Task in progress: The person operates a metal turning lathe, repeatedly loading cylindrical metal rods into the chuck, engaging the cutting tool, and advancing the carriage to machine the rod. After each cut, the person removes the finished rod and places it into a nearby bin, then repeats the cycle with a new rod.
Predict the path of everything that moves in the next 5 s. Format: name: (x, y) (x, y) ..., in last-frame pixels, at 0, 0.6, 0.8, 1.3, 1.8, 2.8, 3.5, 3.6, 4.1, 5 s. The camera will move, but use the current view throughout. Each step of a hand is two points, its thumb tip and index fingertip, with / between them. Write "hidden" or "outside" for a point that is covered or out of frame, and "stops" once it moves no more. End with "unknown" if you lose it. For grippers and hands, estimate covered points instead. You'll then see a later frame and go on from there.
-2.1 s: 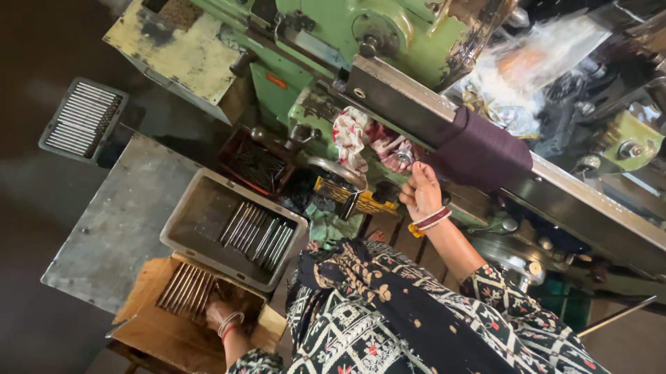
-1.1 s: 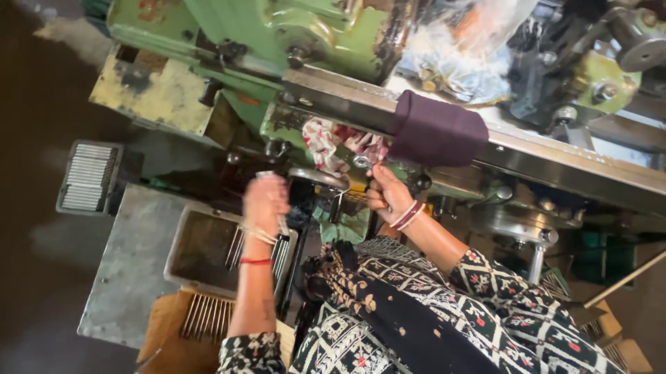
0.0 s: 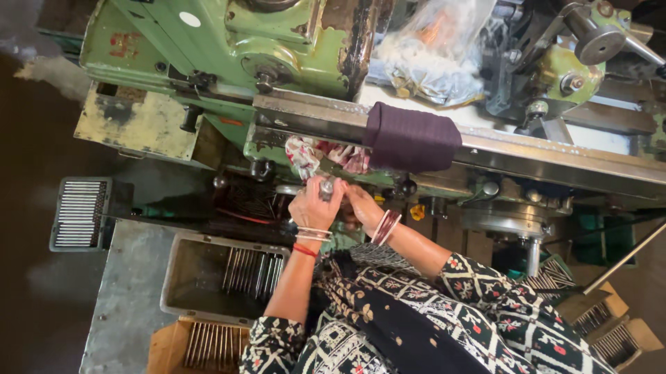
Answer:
steel rod: (324, 197) (305, 214) (261, 224) (256, 220) (382, 113) (464, 19) (472, 12) (471, 12) (469, 0) (465, 23)
metal ring clamp with pin: (327, 187) (306, 214) (260, 224) (252, 220) (362, 119) outside outside outside outside (436, 6)
small metal key: (358, 193) (364, 200) (389, 194) (470, 166) outside (646, 62) (650, 62) (651, 61) hidden hidden
steel lever with black knob: (640, 50) (640, 50) (640, 50) (640, 50) (640, 50) (628, 36) (628, 36) (628, 37) (611, 47) (627, 44)
left hand: (338, 183)/(324, 183) (318, 193)/(302, 208) (273, 202)/(264, 222) (266, 194)/(256, 216) (404, 69)/(392, 95) outside outside outside outside outside/(443, 1)
right hand: (344, 184)/(343, 201) (356, 199)/(361, 208) (385, 194)/(387, 203) (463, 170)/(458, 175) outside (649, 64)/(651, 58) (651, 65)/(652, 57) (649, 68)/(649, 59) (637, 73)/(639, 71) (656, 65)/(657, 60)

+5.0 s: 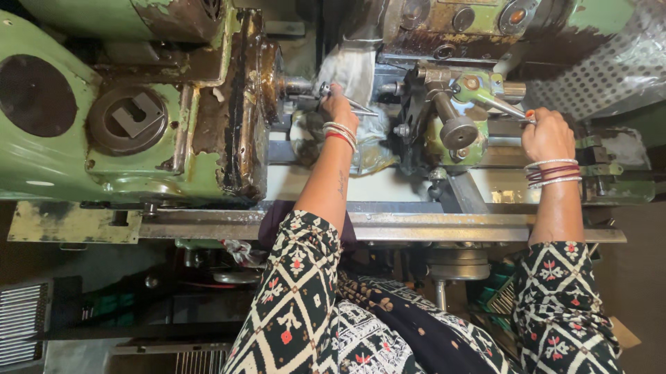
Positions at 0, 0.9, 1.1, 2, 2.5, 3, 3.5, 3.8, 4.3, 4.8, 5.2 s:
steel rod: (354, 104) (346, 89) stops
steel rod: hidden (349, 97) (353, 113) (111, 259) (220, 318) (217, 348) (234, 331) (217, 367) (229, 370) stops
metal ring clamp with pin: hidden hidden hidden (100, 260) (241, 285) (235, 321) (256, 268) (276, 257) (284, 243) (266, 256) (266, 262)
small metal key: hidden (525, 138) (637, 171) (412, 263) hidden hidden hidden hidden hidden hidden hidden
left hand: (330, 75)/(334, 82) (316, 69)/(329, 70) (341, 77)/(347, 82) (123, 251)/(113, 248) (246, 290)/(227, 286) (240, 323)/(220, 315) (226, 333)/(233, 329) (222, 350)/(215, 354) outside outside outside
right hand: (531, 123)/(532, 117) (529, 133)/(527, 121) (633, 168)/(634, 152) (410, 269)/(409, 264) (262, 267)/(263, 275) (243, 309)/(247, 316) (270, 264)/(271, 268) (289, 253)/(291, 259) (297, 243)/(302, 247) (277, 255)/(283, 257) (276, 264)/(282, 267)

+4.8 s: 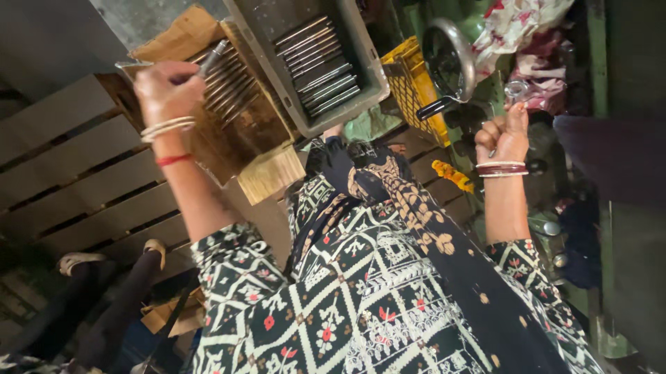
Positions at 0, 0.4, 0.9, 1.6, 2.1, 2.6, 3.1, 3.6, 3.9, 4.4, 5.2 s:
steel rod: (211, 59) (253, 49) (502, 114) (610, 97) (596, 111) (584, 118) (571, 96) (557, 42) outside outside outside
metal ring clamp with pin: (516, 91) (516, 97) (524, 76) (559, 90) (549, 124) (548, 107) (535, 82) (518, 44) (660, 94) outside outside
small metal key: hidden hidden hidden hidden hidden (520, 160) (529, 148) (566, 166) outside outside outside
left hand: (198, 75)/(197, 65) (219, 11)/outside (500, 97)/(520, 63) (562, 102)/(570, 72) (569, 128)/(554, 118) (560, 95)/(531, 96) (549, 68)/(516, 71) (534, 40)/(500, 38) (663, 92)/(636, 81) outside outside
right hand: (521, 105)/(511, 110) (513, 109)/(503, 116) (511, 94)/(488, 101) (532, 92)/(516, 99) (528, 113)/(508, 133) (514, 154)/(510, 163) (524, 143)/(517, 146) (559, 162)/(547, 161) outside outside outside

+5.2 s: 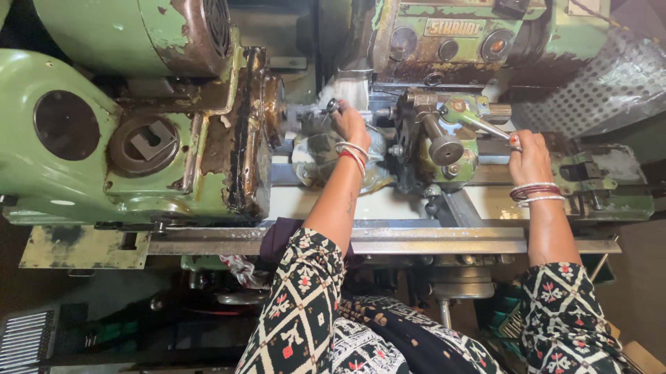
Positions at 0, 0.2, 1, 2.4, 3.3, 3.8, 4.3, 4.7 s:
steel rod: (347, 112) (347, 112) hidden (338, 132) (336, 134) (266, 201) (171, 291) (240, 308)
metal ring clamp with pin: hidden (315, 112) hidden hidden hidden hidden (173, 291) (231, 298)
metal ring clamp with pin: (333, 106) (333, 106) (335, 106) (313, 113) (316, 114) (316, 114) hidden hidden
small metal key: (516, 143) (516, 144) (516, 144) hidden (630, 184) hidden hidden hidden
left hand: (339, 97)/(341, 98) (339, 98)/(339, 99) (342, 95)/(348, 100) (314, 98)/(325, 100) (319, 94)/(330, 100) (369, 134)/(355, 122) (181, 282)/(168, 282) (235, 303)/(219, 297)
right hand: (518, 147)/(514, 138) (518, 146)/(514, 137) (519, 144)/(514, 139) (505, 159)/(506, 152) (627, 186)/(635, 162) (529, 254)/(529, 247) (348, 299)/(349, 294) (249, 284)/(252, 291)

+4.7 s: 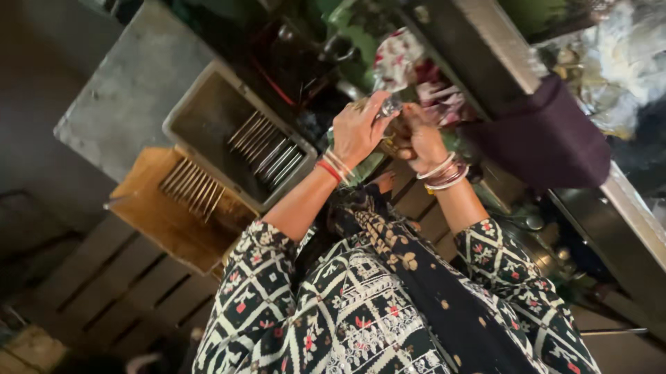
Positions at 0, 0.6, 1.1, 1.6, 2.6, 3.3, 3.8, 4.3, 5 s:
steel rod: (359, 117) (313, 137) (328, 132) (272, 157) hidden hidden hidden hidden hidden
steel rod: hidden hidden hidden hidden (231, 126) (335, 107) (344, 122) (408, 145) (469, 141)
metal ring clamp with pin: (389, 106) (358, 147) (336, 122) (413, 93) (365, 100) (351, 108) (373, 166) (414, 153) (470, 140)
small metal key: hidden hidden hidden hidden hidden hidden hidden (470, 182) outside
left hand: (394, 115)/(388, 95) (352, 138)/(347, 122) (342, 123)/(331, 116) (290, 162)/(287, 156) (238, 129)/(246, 133) (339, 111)/(338, 96) (395, 167)/(377, 164) (445, 149)/(415, 145) (504, 132)/(472, 136)
right hand: (406, 108)/(405, 117) (364, 130)/(361, 143) (355, 121)/(357, 126) (426, 104)/(426, 108) (374, 110)/(376, 114) (369, 106)/(364, 104) (380, 158)/(384, 187) (466, 178)/(458, 183) outside

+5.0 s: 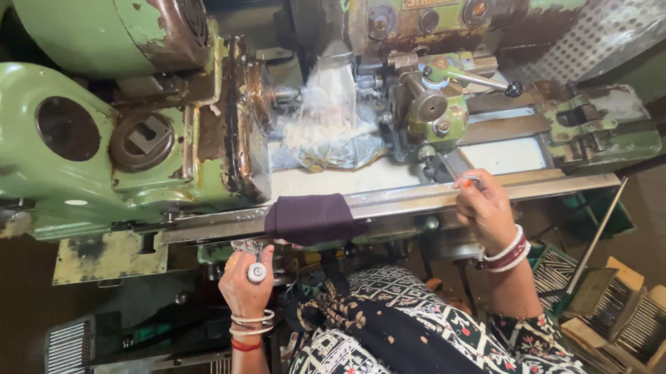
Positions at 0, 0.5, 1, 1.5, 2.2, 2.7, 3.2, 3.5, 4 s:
steel rod: (256, 272) (296, 236) (353, 103) (346, 96) (338, 93) (344, 93) (346, 90) (341, 92) (339, 94)
metal ring clamp with pin: (256, 271) (297, 235) (326, 82) (322, 82) (318, 81) (317, 82) (321, 78) (320, 79) (314, 88)
small metal key: (471, 181) (536, 161) (531, 71) (503, 91) (505, 91) (506, 91) (507, 90) (506, 91) (505, 82)
left hand: (270, 247)/(256, 268) (316, 205)/(296, 223) (335, 68)/(340, 72) (323, 70)/(326, 73) (320, 71)/(320, 77) (320, 72)/(321, 78) (324, 70)/(327, 75) (326, 70)/(329, 77) (315, 73)/(322, 77)
right hand: (467, 183)/(461, 186) (527, 156)/(524, 158) (537, 65)/(531, 63) (508, 91)/(503, 82) (508, 89)/(504, 83) (508, 88)/(504, 81) (511, 87)/(506, 80) (508, 88)/(504, 83) (505, 87)/(501, 84)

